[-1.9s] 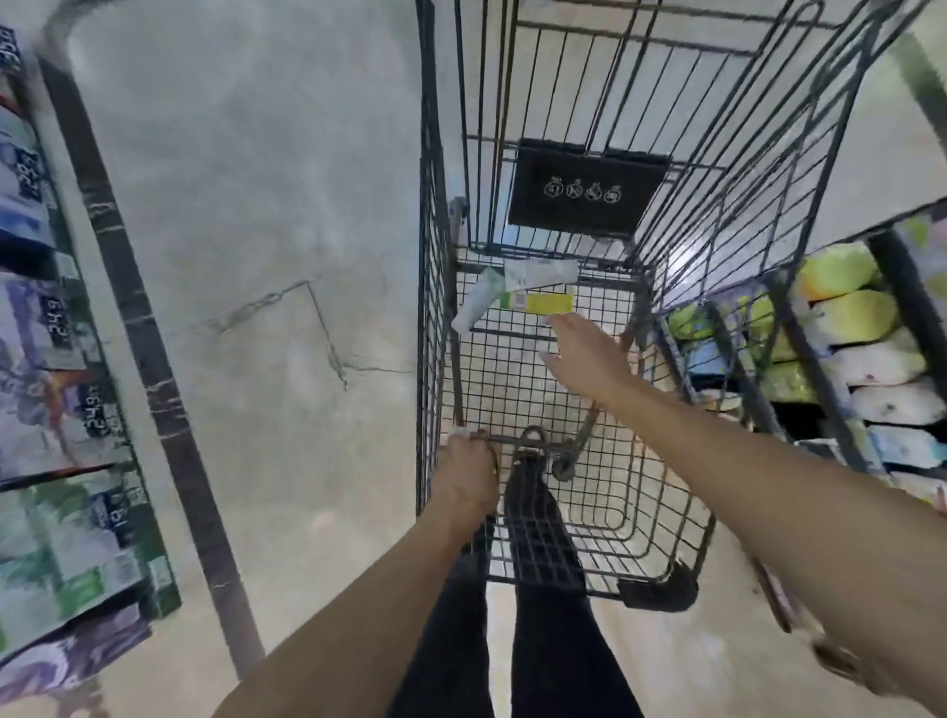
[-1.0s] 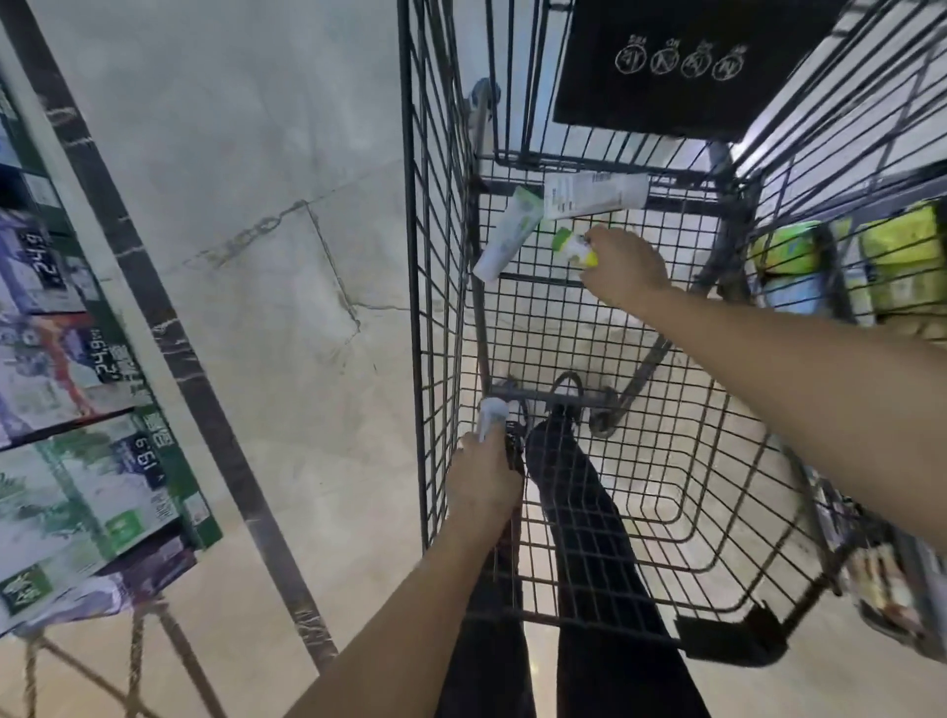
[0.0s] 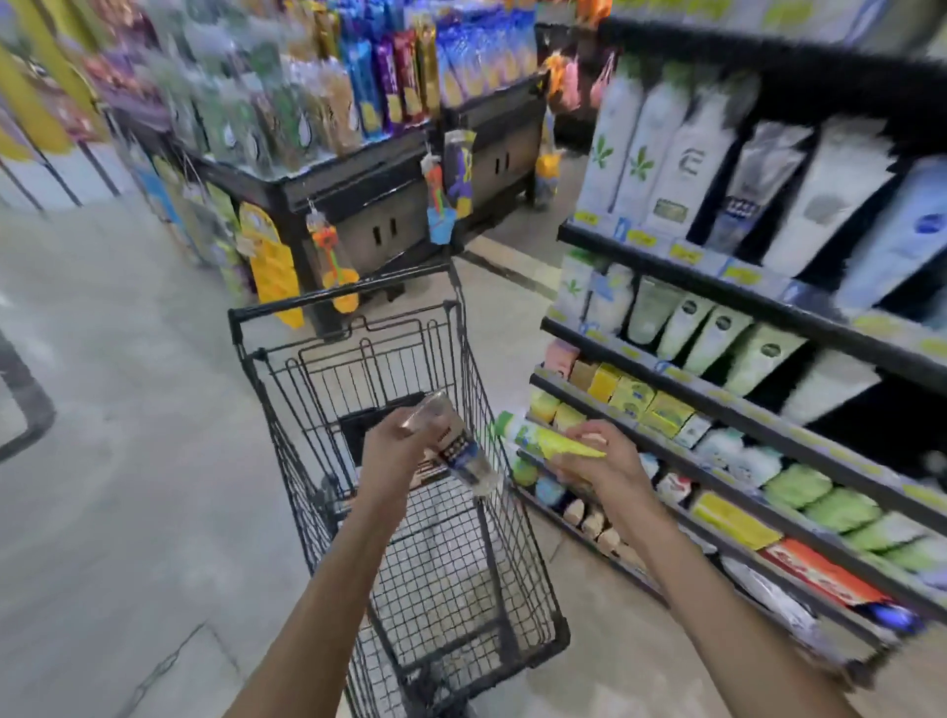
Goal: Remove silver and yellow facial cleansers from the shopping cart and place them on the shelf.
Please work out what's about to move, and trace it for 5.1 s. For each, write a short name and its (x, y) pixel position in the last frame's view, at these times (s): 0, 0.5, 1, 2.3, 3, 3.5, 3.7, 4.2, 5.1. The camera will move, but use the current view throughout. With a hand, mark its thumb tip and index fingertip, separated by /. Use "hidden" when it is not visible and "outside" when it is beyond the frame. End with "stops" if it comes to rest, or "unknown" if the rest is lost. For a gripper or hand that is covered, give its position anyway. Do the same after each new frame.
silver facial cleanser tube: (451, 441) (719, 466) outside (942, 345) outside (901, 355) (845, 347) (739, 229) (741, 178)
yellow facial cleanser tube: (545, 440) outside outside outside outside outside outside stops
left hand: (446, 421)/(443, 418) (749, 419)/(741, 409) outside outside outside (924, 349)/(921, 316) (871, 334)/(860, 301) (760, 239)/(733, 222) (762, 194)/(736, 158)
right hand: (553, 467)/(563, 440) outside outside outside outside outside outside (819, 307)/(823, 290) (801, 323)/(812, 302)

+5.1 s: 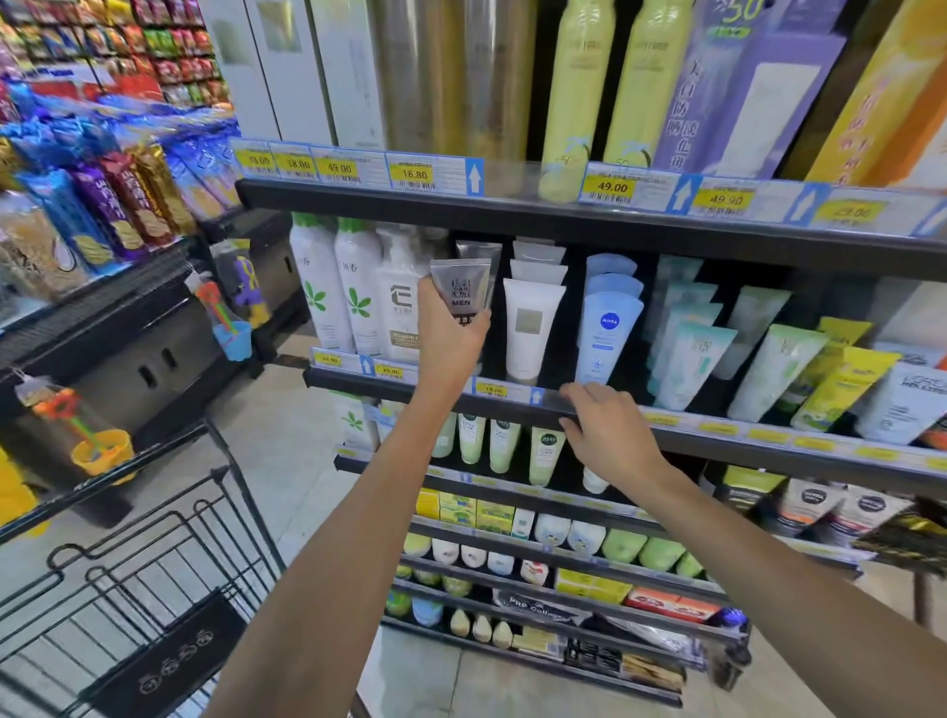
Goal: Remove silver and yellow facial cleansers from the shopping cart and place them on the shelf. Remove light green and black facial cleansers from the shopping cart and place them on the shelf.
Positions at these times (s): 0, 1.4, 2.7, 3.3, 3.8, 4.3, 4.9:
silver facial cleanser tube: (463, 301) (472, 296) (468, 310) (474, 321) stops
left hand: (487, 314)/(452, 283) (493, 307)/(455, 289) (489, 325)/(452, 306) (443, 376)/(409, 350) outside outside outside
right hand: (566, 421)/(569, 396) (567, 423)/(566, 391) (567, 426)/(565, 394) (528, 442)/(528, 404) (360, 694)/(350, 632) outside outside

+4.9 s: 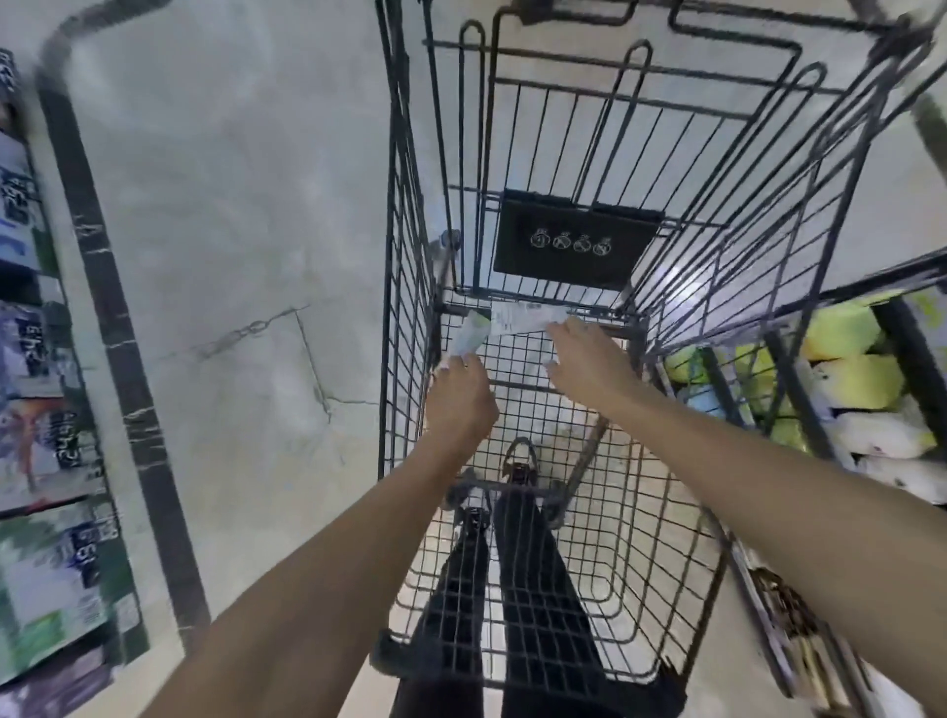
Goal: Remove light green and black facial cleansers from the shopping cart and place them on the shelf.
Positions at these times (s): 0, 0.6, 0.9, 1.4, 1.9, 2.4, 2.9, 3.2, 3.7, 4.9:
light green facial cleanser tube: (466, 338) (471, 331) (479, 356) (539, 352) outside hidden hidden hidden hidden hidden
black facial cleanser tube with lime top: (528, 317) (514, 319) (537, 332) (647, 369) hidden hidden hidden hidden hidden hidden
left hand: (475, 395)/(467, 360) (457, 370)/(453, 341) (481, 382)/(467, 380) (544, 411)/(518, 368) unknown
right hand: (552, 361)/(553, 331) (553, 338)/(536, 313) (564, 345)/(556, 330) (641, 395)/(641, 384) unknown

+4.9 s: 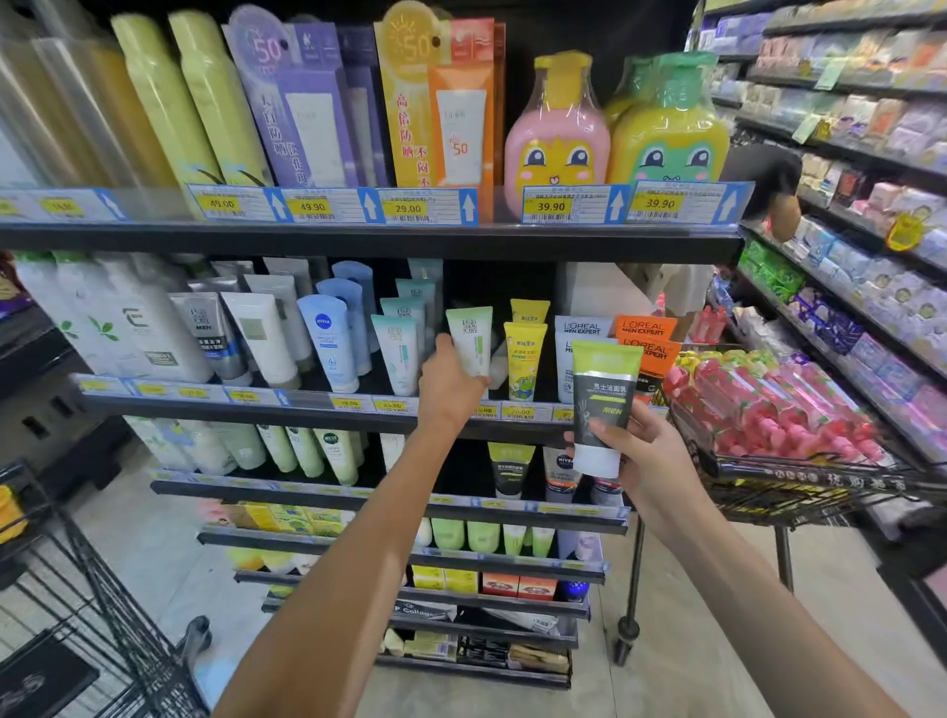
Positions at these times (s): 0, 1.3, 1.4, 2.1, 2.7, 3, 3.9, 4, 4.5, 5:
black facial cleanser tube with lime top: (602, 407) (606, 417) (606, 417) (569, 471) (526, 517) (516, 514) (442, 459) (441, 457) (448, 461) (437, 463)
left hand: (490, 380)/(458, 352) (490, 391)/(459, 355) (488, 391)/(458, 356) (450, 468)/(431, 439) (431, 550)/(417, 522) (426, 556)/(415, 526) (410, 529)/(398, 492) (410, 528)/(398, 492) (411, 531)/(400, 493) (405, 531)/(391, 486)
right hand: (593, 425)/(592, 397) (594, 433)/(595, 404) (594, 435)/(595, 406) (554, 488)/(567, 458) (510, 537)/(531, 513) (501, 526)/(528, 506) (433, 473)/(453, 462) (435, 471)/(454, 460) (441, 481)/(461, 465) (438, 493)/(476, 454)

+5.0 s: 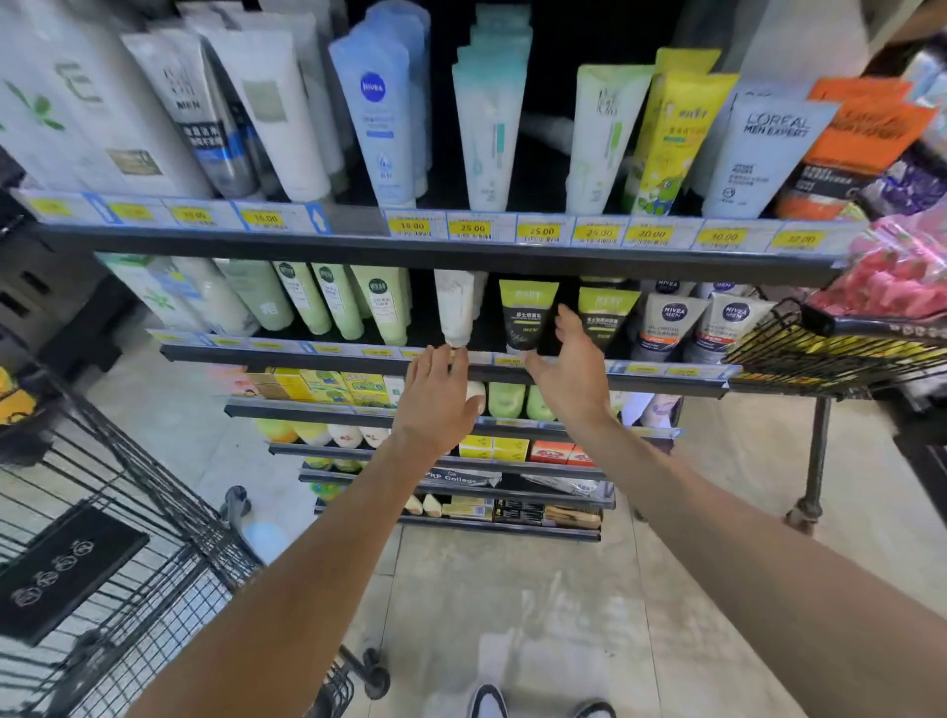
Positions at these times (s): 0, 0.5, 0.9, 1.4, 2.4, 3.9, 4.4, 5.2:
left hand: (479, 395)/(458, 347) (457, 369)/(423, 319) (467, 343)/(430, 311) (464, 340)/(430, 303) (456, 342)/(432, 318) (354, 320)/(334, 316) (357, 325)/(332, 315) (319, 303)/(300, 312)
right hand: (525, 351)/(567, 306) (517, 333)/(547, 284) (533, 337)/(562, 294) (518, 335)/(558, 313) (516, 331)/(552, 316) (377, 319)/(393, 309) stops

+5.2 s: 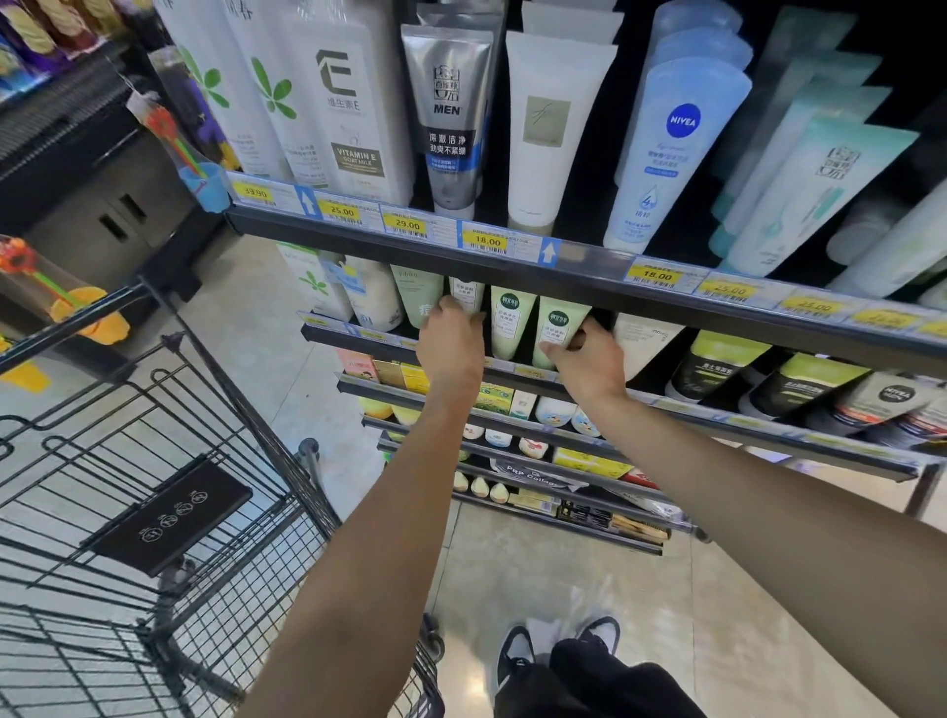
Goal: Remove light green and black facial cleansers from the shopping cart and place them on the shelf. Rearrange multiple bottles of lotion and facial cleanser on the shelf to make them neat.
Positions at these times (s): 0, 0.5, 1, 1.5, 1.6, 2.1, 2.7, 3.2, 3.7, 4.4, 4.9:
light green facial cleanser tube: (903, 249) (903, 249) (903, 249) (903, 249) (903, 249) (903, 249) (918, 213) (943, 190) (875, 186) (696, 249) (724, 247)
light green facial cleanser tube: hidden hidden hidden hidden hidden hidden hidden hidden outside (919, 209) hidden
left hand: (478, 311)/(454, 316) (474, 322)/(454, 325) (477, 326)/(448, 326) (537, 367)/(506, 344) (574, 377)/(539, 349) (893, 393)/(839, 331) outside/(915, 193) outside outside/(925, 192) (759, 296)/(718, 246) (779, 295)/(743, 246)
right hand: (544, 344)/(559, 329) (544, 344)/(557, 331) (552, 347)/(577, 326) (646, 376)/(665, 336) (691, 386)/(706, 340) outside outside outside (934, 285)/(938, 249) (815, 245)/(832, 239) (800, 246)/(858, 190)

